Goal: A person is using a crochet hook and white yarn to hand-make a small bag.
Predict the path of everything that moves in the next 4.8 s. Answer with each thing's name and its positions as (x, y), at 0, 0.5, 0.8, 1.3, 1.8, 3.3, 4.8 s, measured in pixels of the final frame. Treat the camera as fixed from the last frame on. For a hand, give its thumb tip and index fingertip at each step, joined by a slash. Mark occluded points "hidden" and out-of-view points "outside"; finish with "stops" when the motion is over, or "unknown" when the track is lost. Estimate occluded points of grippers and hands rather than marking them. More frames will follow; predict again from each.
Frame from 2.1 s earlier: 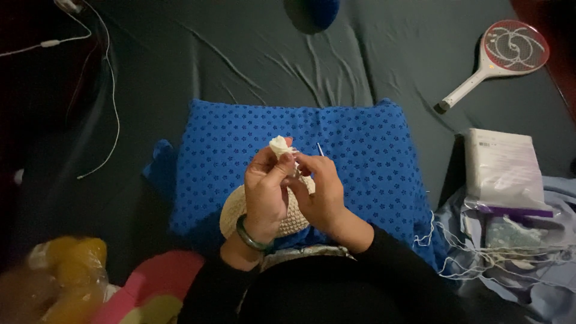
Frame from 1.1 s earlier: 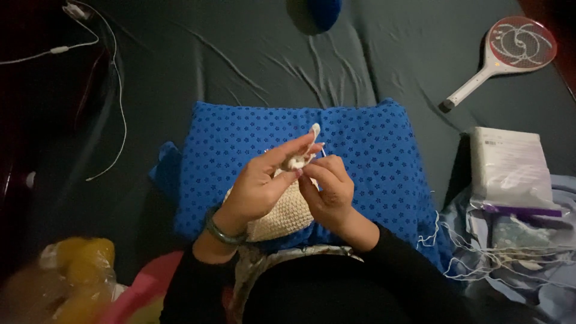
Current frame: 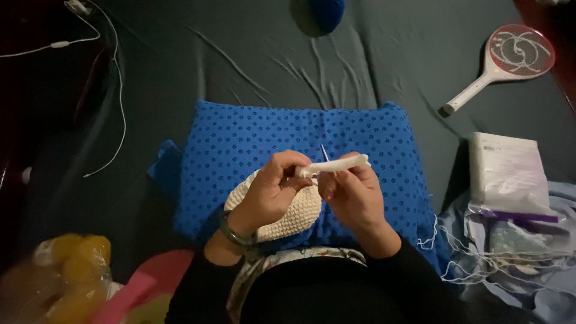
left hand: (307, 180)/(303, 162) (310, 183)/(312, 178) (302, 195)/(314, 182) (308, 178)/(312, 171) (275, 161)/(290, 168) (286, 183)/(269, 175) (302, 158)/(304, 137)
right hand: (340, 172)/(339, 170) (320, 189)/(320, 189) (315, 188)/(315, 189) (329, 187)/(332, 185) (317, 184)/(312, 199) (325, 188)/(321, 191) (326, 177)/(323, 179)

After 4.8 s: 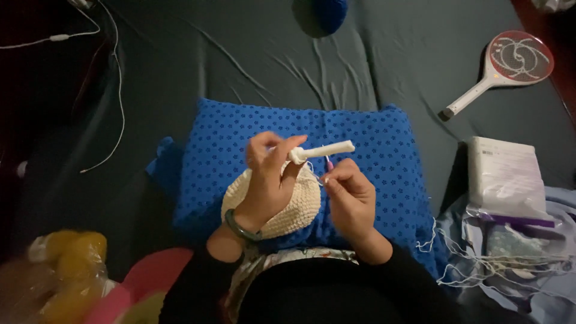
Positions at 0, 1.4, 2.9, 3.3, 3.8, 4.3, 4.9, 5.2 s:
cream crocheted bag: (279, 200) (266, 193) (263, 192) stops
left hand: (304, 159)/(307, 138) (314, 187)/(317, 158) (311, 200)/(322, 166) (314, 201)/(326, 169) (317, 191)/(328, 160) (314, 187)/(325, 155) (320, 180)/(330, 153) (314, 178)/(324, 152)
right hand: (327, 178)/(324, 181) (308, 192)/(310, 190) (317, 193)/(327, 185) (327, 198)/(341, 201) (333, 182)/(330, 184) (329, 184)/(328, 174) (330, 178)/(329, 188) (327, 175)/(328, 176)

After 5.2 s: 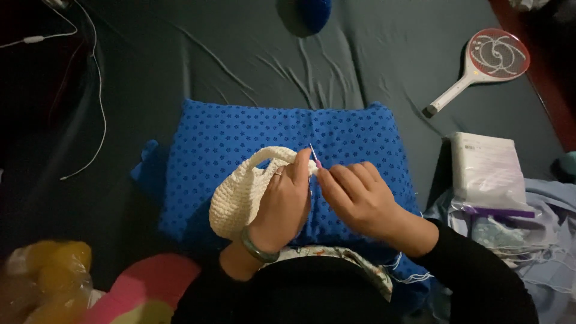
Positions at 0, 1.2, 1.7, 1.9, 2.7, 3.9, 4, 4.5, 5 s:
cream crocheted bag: (250, 192) (260, 199) (272, 202) (270, 212) (311, 190) (297, 207) (294, 206) (294, 200) (297, 200)
left hand: (304, 174)/(313, 148) (287, 148)/(283, 127) (277, 157)/(273, 145) (286, 168)/(289, 152) (311, 148)/(333, 111) (273, 126)/(291, 135) (264, 118)/(285, 134) (274, 136)/(290, 142) (272, 139)/(287, 147)
right hand: (317, 170)/(318, 171) (297, 159)/(300, 156) (322, 190)/(347, 162) (336, 238)/(342, 256) (277, 213)/(275, 205) (345, 184)/(337, 186) (331, 210)/(327, 209) (305, 190)/(301, 197) (315, 186)/(309, 195)

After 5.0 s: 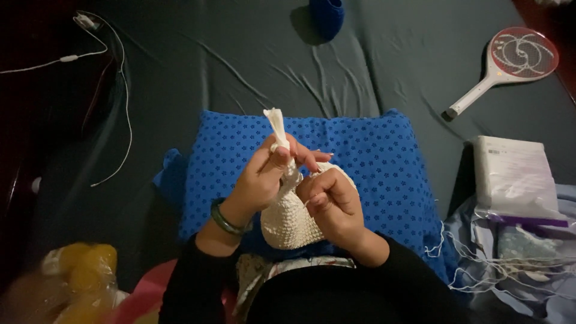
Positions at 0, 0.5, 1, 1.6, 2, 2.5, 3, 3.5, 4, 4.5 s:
left hand: (277, 148)/(292, 156) (312, 173)/(315, 161) (286, 148)/(291, 132) (294, 157)/(298, 150) (301, 166)/(305, 154) (306, 174)/(308, 160) (301, 172)/(312, 167) (304, 173)/(314, 167) (306, 171)/(317, 162) (308, 174)/(317, 168)
right hand: (318, 194)/(313, 203) (365, 164)/(356, 169) (354, 145)/(353, 155) (339, 161)/(330, 165) (332, 167)/(318, 162) (335, 165)/(325, 164) (336, 163)/(329, 168) (333, 160)/(330, 170) (334, 155)/(332, 164) (331, 161)/(330, 171)

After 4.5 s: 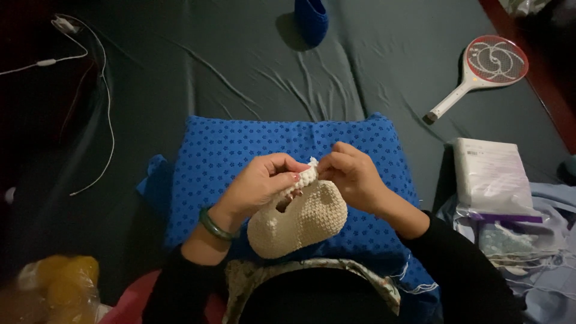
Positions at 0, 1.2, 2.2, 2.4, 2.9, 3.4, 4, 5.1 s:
cream crocheted bag: (298, 213) (297, 213) (300, 212) (301, 212) (302, 213) (292, 214) (285, 215) (287, 211)
left hand: (297, 178)/(306, 172) (297, 182)/(307, 173) (305, 175)/(301, 155) (303, 174)/(298, 151) (303, 169)/(291, 162) (267, 157)/(288, 156) (236, 147)/(263, 142) (255, 162)/(271, 158)
right hand: (320, 165)/(319, 175) (318, 167)/(315, 175) (322, 169)/(328, 158) (324, 167)/(327, 159) (292, 173)/(303, 177) (285, 184)/(298, 194) (294, 195)/(299, 208) (297, 199)/(305, 210)

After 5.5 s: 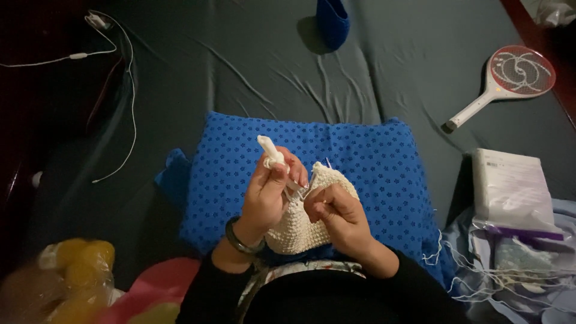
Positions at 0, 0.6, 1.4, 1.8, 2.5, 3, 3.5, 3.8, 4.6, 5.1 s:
cream crocheted bag: (301, 212) (306, 210) (312, 214) (311, 213) (312, 216) (314, 215) (316, 215) stops
left hand: (276, 165)/(289, 161) (310, 167)/(312, 137) (328, 171)/(327, 157) (317, 156)/(312, 166) (320, 158)/(320, 169) (314, 171)/(327, 133) (318, 172)/(331, 141) (317, 179)/(334, 150) (326, 180)/(342, 153) (325, 183)/(343, 152)
right hand: (313, 204)/(324, 217) (343, 188)/(345, 202) (317, 173)/(330, 180) (302, 207)/(327, 168) (313, 185)/(317, 189) (362, 155)/(353, 168) (382, 158)/(379, 156) (351, 165)/(328, 174) (347, 173)/(337, 163) (349, 173)/(333, 165)

